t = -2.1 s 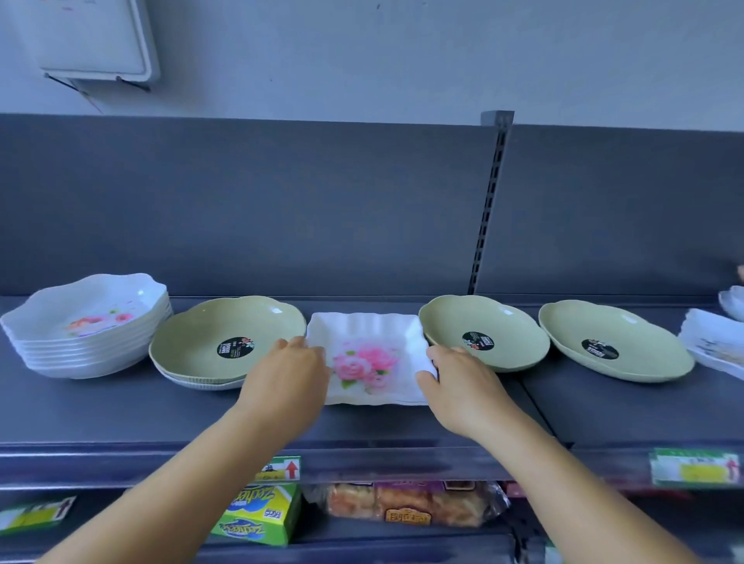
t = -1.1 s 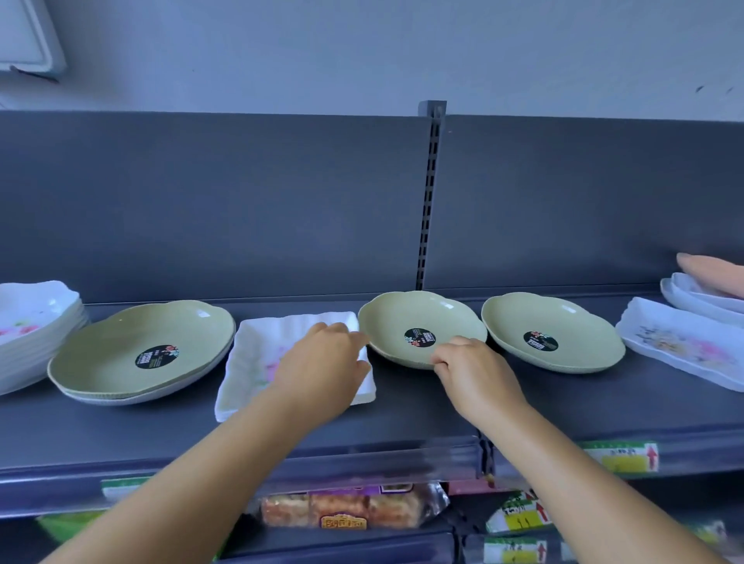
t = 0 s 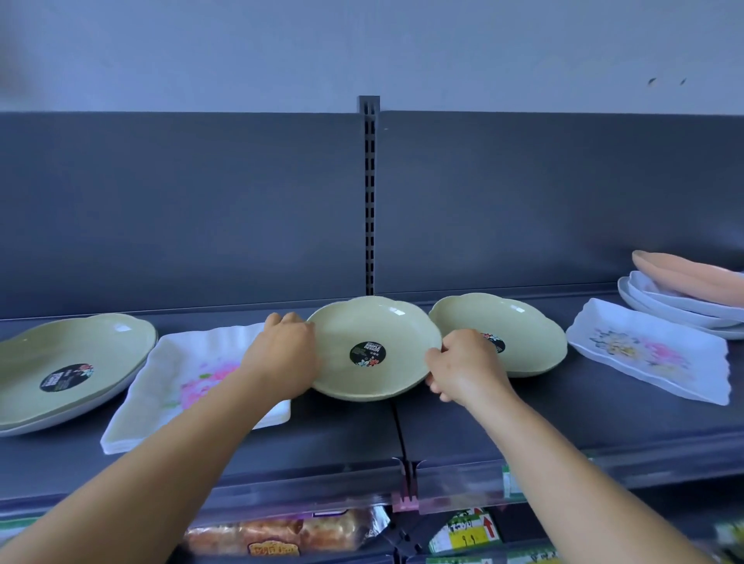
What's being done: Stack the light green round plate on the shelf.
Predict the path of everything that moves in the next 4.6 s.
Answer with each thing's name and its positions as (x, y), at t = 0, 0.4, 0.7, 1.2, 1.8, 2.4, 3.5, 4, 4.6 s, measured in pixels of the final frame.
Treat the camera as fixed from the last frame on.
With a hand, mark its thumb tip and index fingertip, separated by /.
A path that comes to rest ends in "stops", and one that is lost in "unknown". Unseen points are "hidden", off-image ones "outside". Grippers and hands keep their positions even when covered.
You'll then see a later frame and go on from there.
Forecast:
light green round plate: (372, 347) (442, 314) (498, 312) (498, 330) (412, 305) (112, 324) outside outside hidden
light green round plate: (502, 333) (502, 333) (502, 333) (502, 333) (422, 358) (104, 387) outside outside hidden
left hand: (304, 349)/(304, 351) (364, 311)/(360, 318) (423, 310)/(422, 313) (425, 319)/(434, 324) (338, 297)/(331, 315) outside outside (190, 367)/(191, 351) (529, 379)/(507, 355)
right hand: (441, 355)/(436, 374) (526, 318)/(521, 329) (572, 314)/(587, 331) (569, 334)/(581, 353) (484, 297)/(484, 316) (240, 309)/(249, 329) (114, 341)/(134, 357) (233, 372)/(259, 338) (591, 399)/(587, 359)

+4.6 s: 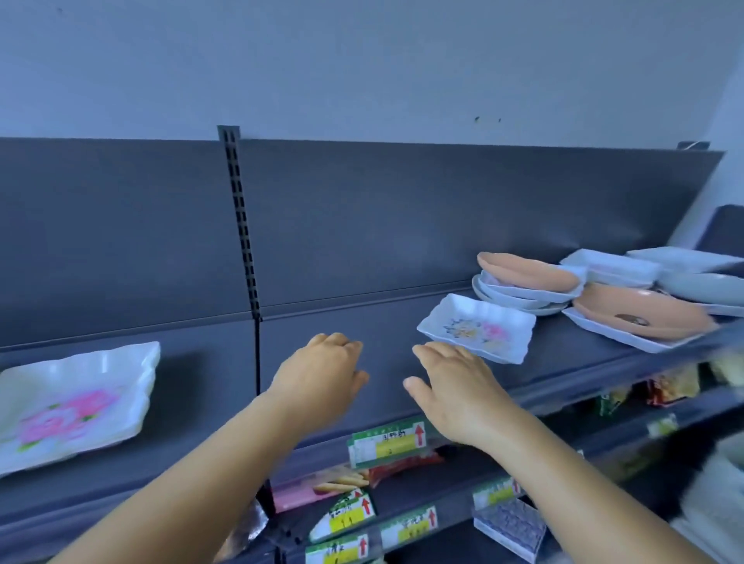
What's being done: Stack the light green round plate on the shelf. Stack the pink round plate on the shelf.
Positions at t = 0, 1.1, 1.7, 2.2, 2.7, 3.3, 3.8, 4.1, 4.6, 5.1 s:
pink round plate: (528, 271) (517, 285) (512, 281) (615, 317) (615, 324) (600, 327) (613, 317) (633, 302) (642, 278) (622, 281)
pink round plate: (642, 312) (642, 312) (642, 312) (642, 312) (642, 312) (608, 360) (617, 354) (631, 347) (643, 316) (631, 316)
pale grey-blue round plate: (706, 288) (706, 288) (706, 288) (706, 288) (706, 288) (706, 288) (706, 288) (706, 288) (706, 288) outside
left hand: (363, 361)/(353, 345) (504, 265)/(487, 271) (485, 263)/(492, 266) (579, 277)/(574, 291) (598, 281)/(588, 291) (604, 291)/(592, 301) (613, 294)/(604, 296) (620, 275)/(618, 292) (632, 254)/(637, 265) (635, 245)/(630, 262)
right hand: (405, 370)/(412, 340) (579, 286)/(582, 292) (585, 261)/(590, 258) (720, 297)/(715, 309) (715, 314)/(706, 316) (720, 295)/(706, 316) (732, 300)/(723, 321) outside/(739, 312) outside outside

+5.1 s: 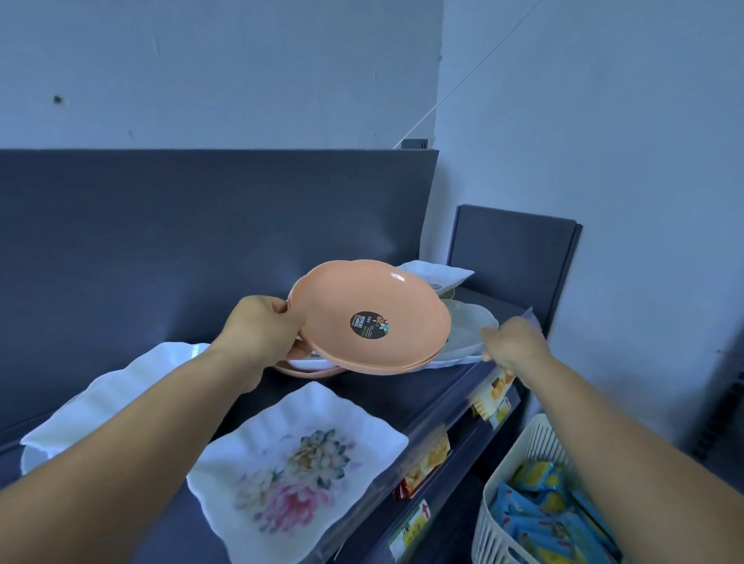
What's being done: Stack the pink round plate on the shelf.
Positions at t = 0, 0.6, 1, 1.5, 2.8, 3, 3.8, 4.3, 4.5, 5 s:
pink round plate: (370, 315) (335, 330) (184, 403) outside hidden hidden hidden hidden hidden hidden
pink round plate: (370, 371) (337, 391) (191, 482) outside hidden hidden hidden hidden hidden hidden
pale grey-blue round plate: (467, 327) (462, 324) (369, 303) (90, 417) hidden hidden hidden hidden hidden hidden
left hand: (296, 311)/(299, 336) (257, 315)/(262, 339) (142, 350)/(145, 389) outside unknown
right hand: (491, 338)/(487, 355) (520, 338)/(510, 352) (447, 333)/(435, 348) (212, 405)/(212, 403) unknown

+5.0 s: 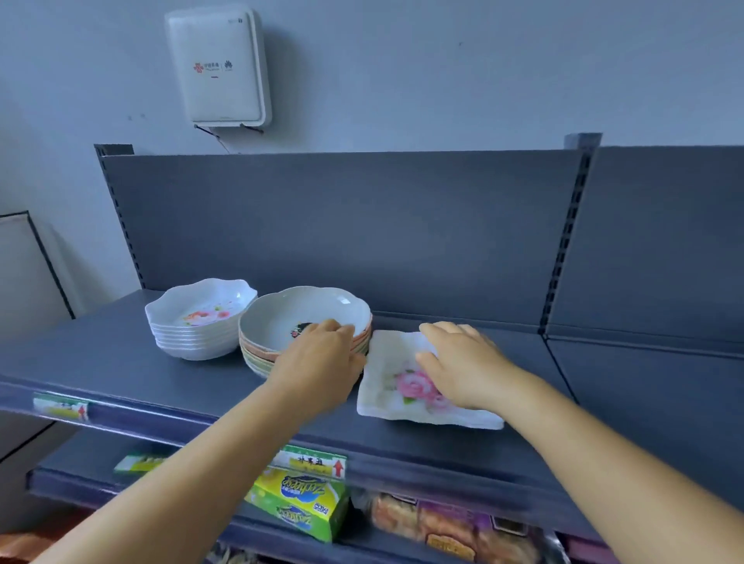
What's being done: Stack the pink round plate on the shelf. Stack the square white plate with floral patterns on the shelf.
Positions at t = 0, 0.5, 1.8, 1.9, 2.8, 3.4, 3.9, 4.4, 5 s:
left hand: (359, 344)/(348, 332) (582, 421)/(557, 397) outside outside outside outside outside outside outside
right hand: (420, 346)/(423, 331) (653, 433)/(650, 394) outside outside outside outside outside outside outside

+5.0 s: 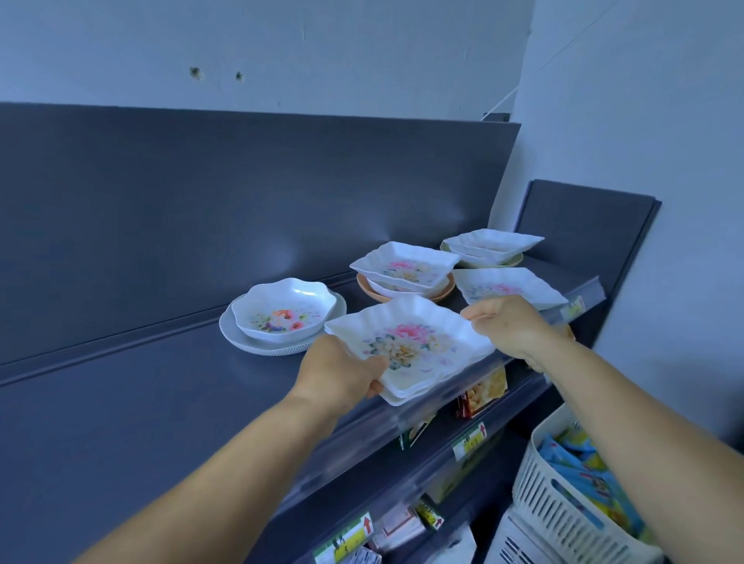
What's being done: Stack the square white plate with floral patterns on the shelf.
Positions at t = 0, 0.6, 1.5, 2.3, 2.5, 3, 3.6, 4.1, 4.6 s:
square white floral plate: (409, 344) (404, 351) (424, 287) (410, 250) (408, 255) (408, 260) stops
square white floral plate: (413, 390) (413, 392) (432, 332) (439, 261) (437, 265) (435, 268) (440, 262) stops
square white floral plate: (407, 399) (414, 398) (433, 336) (439, 265) (437, 270) (435, 272) (439, 266) stops
square white floral plate: (493, 243) (493, 243) (493, 243) (493, 243) (493, 243) (493, 243) (493, 243) (490, 245) (506, 236)
left hand: (382, 357)/(381, 360) (373, 366)/(374, 376) (384, 308)/(387, 314) (395, 262)/(399, 267) (395, 266)/(397, 273) (394, 269)/(385, 281) (482, 245)/(480, 250) (491, 253)/(489, 253) (514, 245)/(500, 251)
right hand: (482, 322)/(462, 314) (467, 322)/(452, 320) (496, 265)/(478, 258) (452, 235)/(435, 238) (451, 240)/(435, 243) (460, 247)/(455, 260) (524, 232)/(519, 227) (538, 237)/(539, 238) (562, 238)/(551, 239)

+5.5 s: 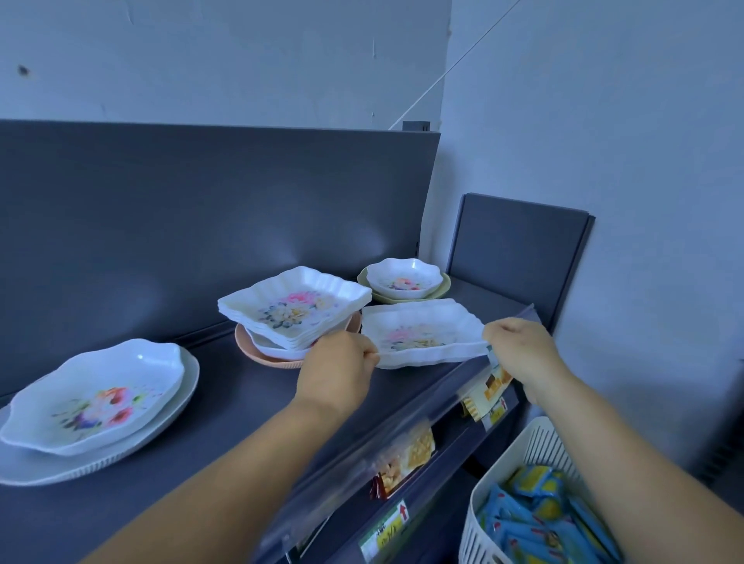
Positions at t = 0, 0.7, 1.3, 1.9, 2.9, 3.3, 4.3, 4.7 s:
square white floral plate: (295, 303) (295, 303) (295, 303) (295, 303) (308, 336) (205, 378) hidden hidden
square white floral plate: (291, 337) (291, 337) (291, 337) (291, 337) (321, 321) (190, 378) hidden hidden
square white floral plate: (291, 342) (291, 342) (291, 342) (291, 342) (321, 325) (192, 381) hidden hidden
square white floral plate: (291, 345) (291, 345) (291, 345) (291, 345) (322, 328) (194, 383) hidden hidden
square white floral plate: (423, 328) (429, 330) (387, 290) (299, 285) (293, 300) (176, 326) hidden hidden
square white floral plate: (425, 358) (429, 370) (401, 337) (313, 332) (302, 340) (209, 375) hidden hidden
left hand: (368, 350)/(365, 376) (381, 358)/(375, 366) (339, 327)/(342, 324) (266, 313)/(272, 328) (256, 339)/(270, 345) (91, 400)/(105, 420) unknown
right hand: (492, 335)/(490, 347) (496, 338)/(488, 346) (464, 296)/(448, 301) (370, 268)/(368, 271) (348, 280)/(362, 283) (261, 293)/(263, 307) unknown

